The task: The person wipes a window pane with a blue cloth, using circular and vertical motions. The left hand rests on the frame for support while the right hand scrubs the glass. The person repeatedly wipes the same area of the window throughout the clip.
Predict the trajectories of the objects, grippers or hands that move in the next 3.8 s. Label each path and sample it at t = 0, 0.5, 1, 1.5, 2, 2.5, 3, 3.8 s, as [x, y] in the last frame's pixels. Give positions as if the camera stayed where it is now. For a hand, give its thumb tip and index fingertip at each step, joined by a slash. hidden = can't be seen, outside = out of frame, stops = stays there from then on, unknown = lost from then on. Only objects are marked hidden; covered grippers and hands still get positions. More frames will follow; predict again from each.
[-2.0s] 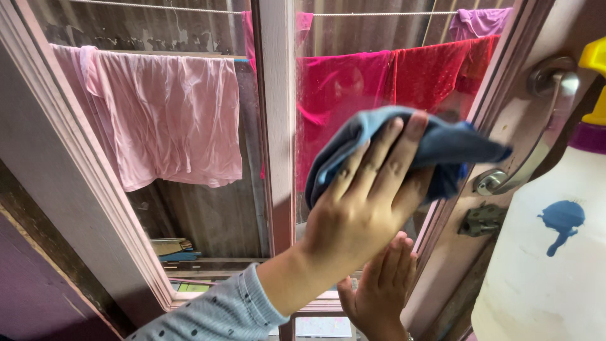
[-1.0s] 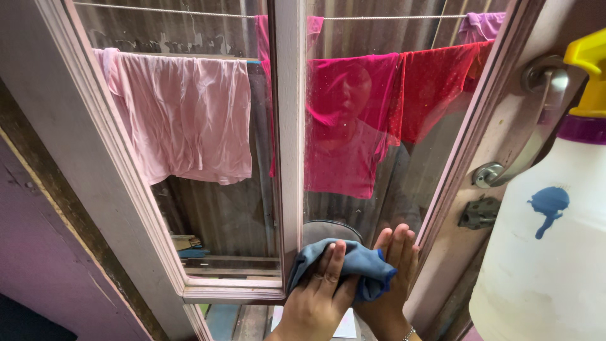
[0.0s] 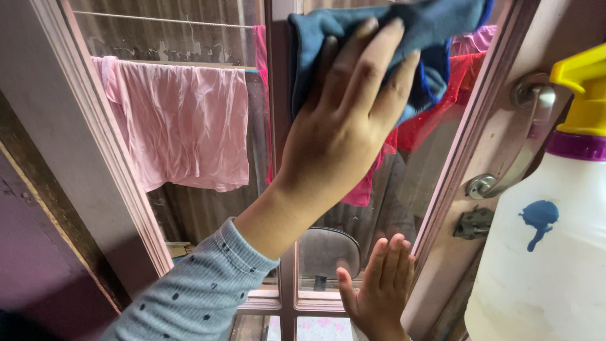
blue cleaning cloth: [379, 57] [345, 243] [236, 38] [237, 185] [231, 127] [234, 195] [221, 167] [210, 54]
left hand: [401, 87]/[412, 50] [344, 275]/[355, 252] [229, 79]/[227, 34] [250, 211]/[252, 187] [252, 157]/[250, 131] [244, 216]/[251, 196] [232, 190]/[235, 165] [238, 78]/[238, 48]
right hand: [341, 270]/[385, 243] [340, 277]/[375, 241] [340, 270]/[383, 241] [338, 272]/[382, 242] [332, 272]/[383, 243] [269, 229]/[286, 183] [268, 220]/[293, 176] [267, 215]/[297, 176]

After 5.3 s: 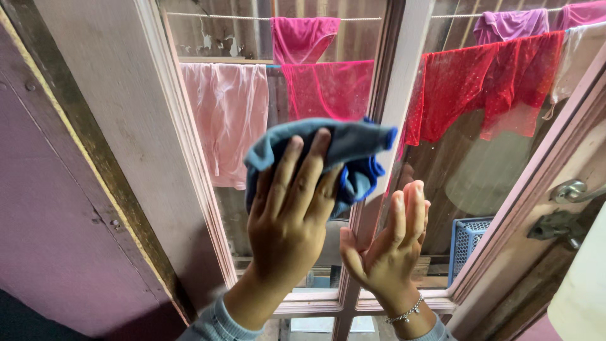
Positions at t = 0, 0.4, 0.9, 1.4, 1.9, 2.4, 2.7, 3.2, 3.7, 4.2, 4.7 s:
blue cleaning cloth: [317, 163] [316, 186] [317, 102] [321, 216] [325, 120] [312, 160] [323, 202] [317, 184] [309, 86] [310, 229] [259, 68]
left hand: [335, 183]/[336, 161] [327, 208]/[336, 184] [338, 125]/[352, 97] [335, 236]/[342, 212] [339, 142]/[352, 116] [343, 198]/[339, 162] [392, 243]/[347, 194] [351, 218]/[337, 179] [344, 142]/[342, 93] [318, 246]/[323, 229] [277, 105]/[282, 68]
right hand: [348, 227]/[402, 195] [347, 229]/[392, 194] [348, 229]/[393, 192] [339, 239]/[391, 195] [344, 234]/[391, 195] [337, 246]/[387, 200] [357, 232]/[385, 200] [338, 244]/[386, 200] [338, 243]/[386, 205] [334, 248]/[384, 202] [339, 236]/[386, 199]

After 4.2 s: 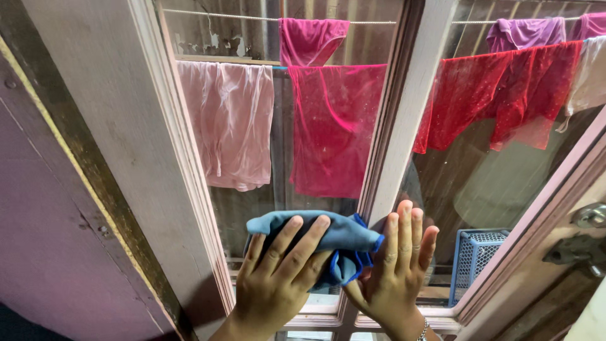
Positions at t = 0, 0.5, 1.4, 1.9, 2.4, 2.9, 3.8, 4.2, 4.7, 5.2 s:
blue cleaning cloth: [317, 242] [271, 71] [308, 284] [333, 110] [377, 241] [446, 169] [485, 84] [455, 194] [481, 127] [416, 229]
left hand: [324, 260]/[331, 242] [288, 111]/[295, 72] [319, 298]/[325, 284] [348, 149]/[362, 113] [384, 269]/[393, 249] [420, 246]/[454, 157] [323, 220]/[308, 181] [327, 221]/[310, 182] stops
right hand: [342, 262]/[397, 216] [346, 249]/[398, 213] [352, 260]/[393, 225] [365, 275]/[395, 234] [382, 339]/[427, 316] [390, 247]/[437, 197] [432, 115]/[455, 65] [414, 213]/[429, 185] [446, 165]/[455, 107] [380, 258]/[397, 225]

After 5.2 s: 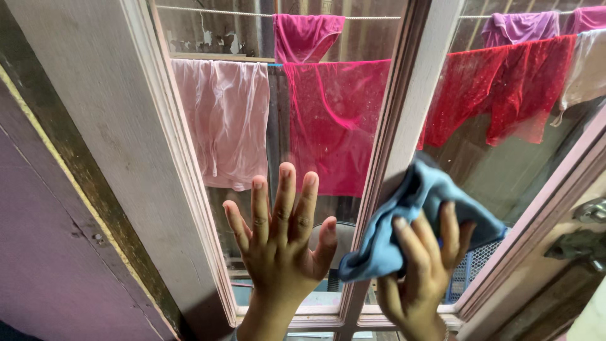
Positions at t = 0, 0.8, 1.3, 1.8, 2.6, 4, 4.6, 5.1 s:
blue cleaning cloth: [421, 223] [453, 113] [401, 258] [400, 262] [466, 90] [555, 130] [523, 153] [494, 76]
right hand: [384, 253]/[401, 219] [373, 166]/[441, 104] [358, 289]/[384, 257] [364, 291]/[387, 259] [396, 135]/[457, 63] [479, 177]/[583, 144] [461, 182]/[554, 145] [439, 101]/[482, 92]

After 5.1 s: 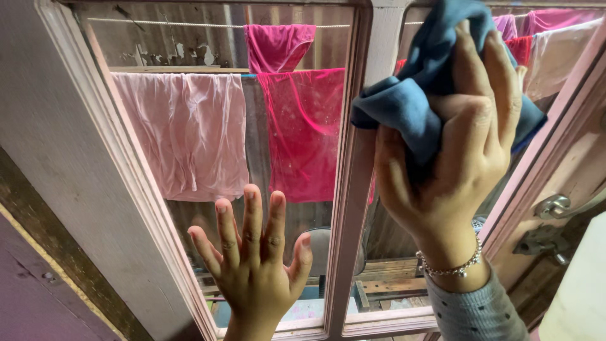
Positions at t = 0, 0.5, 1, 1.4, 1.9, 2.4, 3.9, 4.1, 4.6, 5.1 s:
blue cleaning cloth: [445, 90] [438, 98] [395, 225] [413, 145] [438, 93] [493, 89] [368, 273] [377, 247] [462, 100] [433, 236]
right hand: [397, 115]/[436, 105] [400, 142]/[428, 133] [365, 246]/[395, 221] [377, 175]/[434, 116] [403, 130]/[479, 73] [453, 125]/[542, 77] [332, 301]/[383, 267] [327, 275]/[388, 237] [425, 127]/[476, 57] [404, 251]/[455, 221]

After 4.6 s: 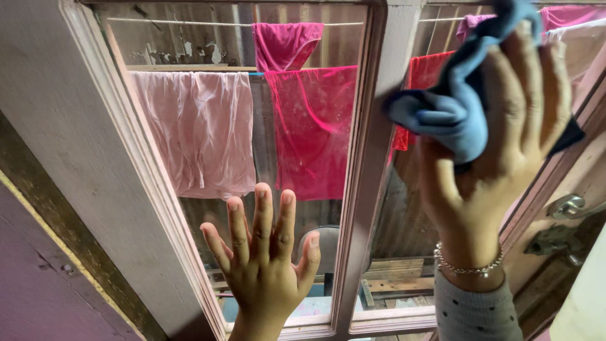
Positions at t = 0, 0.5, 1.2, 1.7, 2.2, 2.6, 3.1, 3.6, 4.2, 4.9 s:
blue cleaning cloth: [473, 95] [441, 231] [463, 201] [517, 72] [455, 85] [423, 143] [391, 191] [407, 98] [379, 210] [422, 99]
right hand: [436, 122]/[488, 52] [412, 246]/[464, 216] [429, 217]/[498, 189] [470, 102]/[586, 55] [409, 128]/[452, 42] [399, 190]/[433, 128] [341, 221]/[429, 173] [352, 144]/[455, 74] [326, 243]/[412, 188] [378, 134]/[476, 49]

